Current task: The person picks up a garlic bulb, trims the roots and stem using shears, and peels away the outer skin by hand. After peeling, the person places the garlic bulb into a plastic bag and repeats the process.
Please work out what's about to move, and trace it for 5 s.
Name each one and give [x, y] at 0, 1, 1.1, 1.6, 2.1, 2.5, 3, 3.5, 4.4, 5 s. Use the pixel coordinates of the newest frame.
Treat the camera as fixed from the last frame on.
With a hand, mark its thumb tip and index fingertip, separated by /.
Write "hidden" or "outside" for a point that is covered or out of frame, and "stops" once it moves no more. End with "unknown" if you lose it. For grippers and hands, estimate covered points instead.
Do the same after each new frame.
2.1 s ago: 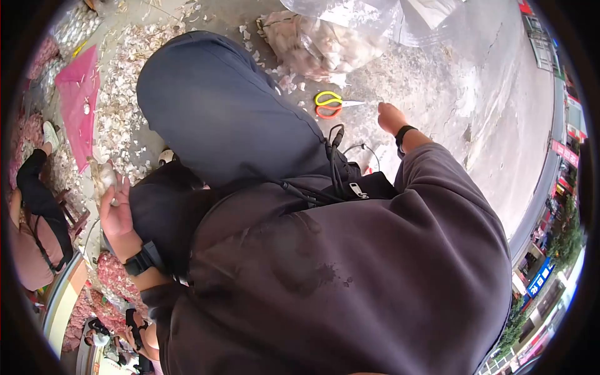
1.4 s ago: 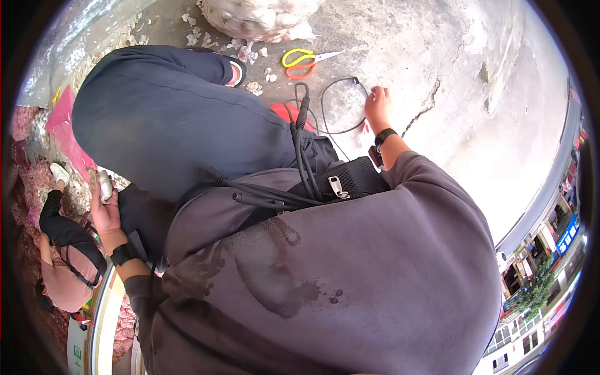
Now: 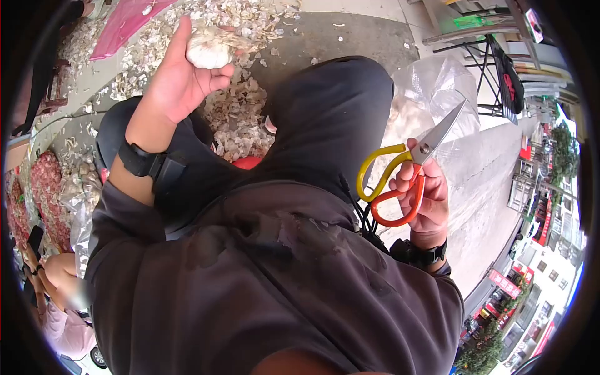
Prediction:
shears with orange and yellow handles: [408, 169] [247, 81] [250, 81] [260, 96] [270, 88] [277, 74] hidden hidden hidden hidden
white garlic bulb: [210, 50] [171, 39] [177, 37] [191, 40] [199, 41] [204, 52] [213, 58] [227, 56] [235, 57] [229, 53]
left hand: [189, 22]/[234, 31] [147, 34]/[173, 35] [150, 31]/[181, 33] [169, 27]/[202, 36] [203, 39]/[209, 35] [210, 53]/[216, 33] [201, 36]/[216, 40] [217, 30]/[229, 41] [224, 43]/[239, 53] [219, 40]/[232, 46]
right hand: [415, 200]/[404, 144] [221, 44]/[212, 57] [219, 56]/[217, 50] [220, 99]/[228, 61] [229, 53]/[220, 68] [243, 66]/[262, 51] [229, 66]/[232, 58] [215, 73]/[225, 43] [224, 66]/[235, 43] [245, 58]/[235, 44]

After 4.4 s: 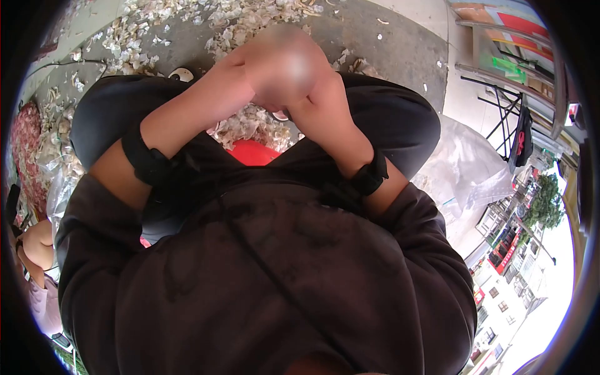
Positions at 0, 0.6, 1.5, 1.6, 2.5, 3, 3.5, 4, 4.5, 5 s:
shears with orange and yellow handles: hidden hidden [264, 56] [264, 56] [264, 56] [264, 56] [264, 56] [264, 56] [262, 59] [257, 70]
white garlic bulb: [291, 66] [281, 54] [278, 89] [281, 76] [483, 265] hidden hidden hidden hidden hidden
left hand: [283, 43]/[295, 58] [276, 34]/[288, 44] [288, 113]/[280, 82] [296, 99]/[288, 71] [226, 40]/outside [115, 32]/outside [114, 171]/[115, 166] unknown
right hand: [272, 77]/[292, 39] [301, 69]/[293, 42] [291, 72]/[286, 68] [299, 67]/[290, 59] [479, 280]/[490, 246] [478, 164]/[471, 156] [371, 125]/[347, 112] [281, 82]/[277, 74] [270, 71]/[271, 71] [270, 75]/[272, 72]

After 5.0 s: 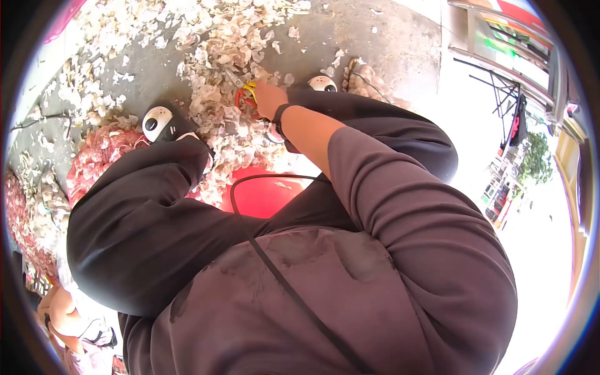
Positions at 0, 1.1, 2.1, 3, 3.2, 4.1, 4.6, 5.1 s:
shears with orange and yellow handles: [244, 91] [233, 38] [499, 274] [447, 300] [444, 295] [452, 310] [484, 327] [378, 350]
white garlic bulb: hidden hidden [26, 224] [31, 196] [34, 191] [37, 215] [27, 130] outside
clear plastic bag of peeled garlic: [473, 224] [473, 224] [448, 200] [437, 203] [435, 195] [396, 148] [436, 152] [436, 152]
right hand: [261, 97]/[261, 93] [249, 84]/[273, 38] [514, 264]/[518, 264] [446, 293]/[460, 283] [451, 290]/[459, 275] [443, 314]/[451, 299] [492, 320]/[497, 314] [323, 358]/[420, 314]

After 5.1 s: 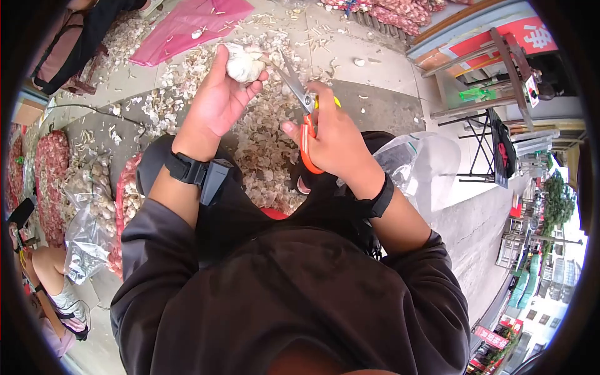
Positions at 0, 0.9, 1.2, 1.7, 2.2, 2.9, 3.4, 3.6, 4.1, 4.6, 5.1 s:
shears with orange and yellow handles: [307, 111] [295, 106] [300, 107] [282, 117] [299, 110] [387, 88] [328, 113] [332, 121] stops
white garlic bulb: [244, 66] [253, 87] [259, 85] [270, 92] [283, 110] [298, 130] [298, 130] [295, 131] [308, 78] [293, 61] [278, 77]
left hand: [220, 47]/[253, 49] [274, 79]/[263, 59] [270, 82]/[262, 63] [240, 70]/[259, 64] [261, 87]/[270, 90] [288, 114]/[290, 106] [165, 127]/[167, 122] [168, 123]/[171, 119] [223, 84]/[221, 74] [283, 40]/[296, 52] [267, 50]/[272, 67]
right hand: [286, 130]/[314, 90] [275, 119]/[278, 120] [287, 110]/[280, 129] [266, 131]/[280, 122] [283, 115]/[285, 116] [376, 95]/[384, 87] [321, 131]/[322, 125] [303, 133]/[297, 125] [309, 87]/[306, 74] [287, 68]/[294, 44] [273, 69]/[275, 67]

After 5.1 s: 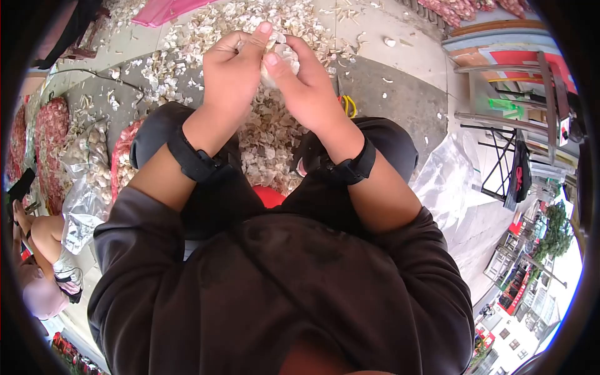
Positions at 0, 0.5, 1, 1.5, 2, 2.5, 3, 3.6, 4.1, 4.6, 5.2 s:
white garlic bulb: [280, 64] [301, 60] [290, 58] [275, 57] [306, 76] [312, 99] [295, 84] [292, 87] [274, 92] [268, 99] [262, 102]
left hand: [266, 29]/[271, 51] [292, 44]/[305, 39] [306, 53]/[304, 42] [300, 62]/[291, 48] [288, 75]/[292, 72] [302, 103]/[317, 56] [297, 105]/[303, 65] [297, 118]/[305, 79] [285, 119]/[297, 81] [280, 79]/[296, 65] [253, 51]/[282, 53]
right hand: [270, 57]/[277, 51] [319, 44]/[295, 48] [311, 67]/[300, 40] [292, 97]/[305, 61] [287, 101]/[308, 69] [335, 75]/[307, 78] [296, 85]/[304, 78] [313, 80]/[317, 81] [281, 103]/[283, 83] [264, 114]/[277, 78] [265, 112]/[271, 104]

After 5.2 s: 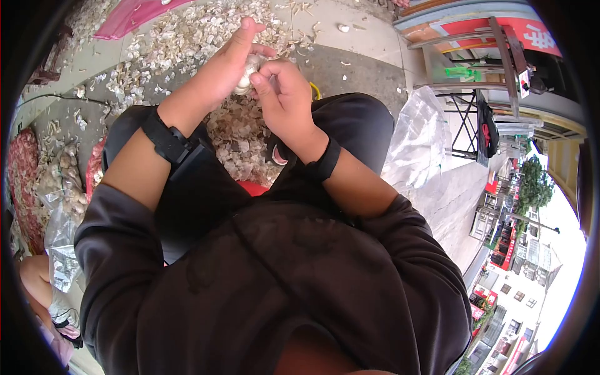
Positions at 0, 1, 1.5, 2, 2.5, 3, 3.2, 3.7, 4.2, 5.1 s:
white garlic bulb: [248, 75] [252, 68] [267, 76] [250, 52] [253, 58] [258, 67] [284, 71] hidden hidden hidden
left hand: [248, 22]/[264, 31] [267, 95]/[281, 45] [270, 89]/[282, 63] [255, 74]/[269, 39] [253, 79]/[275, 47] [258, 36]/[270, 42] [260, 48]/[273, 44] [171, 10]/outside [130, 176]/[130, 168] [247, 111]/[244, 104]
right hand: [254, 81]/[259, 74] [268, 76]/[266, 61] [287, 73]/[283, 77] [269, 71]/[271, 59] [272, 76]/[267, 75] [258, 83]/[274, 42] [277, 84]/[295, 46] [436, 140]/[426, 140] [395, 58]/[386, 54] [300, 99]/[305, 92]

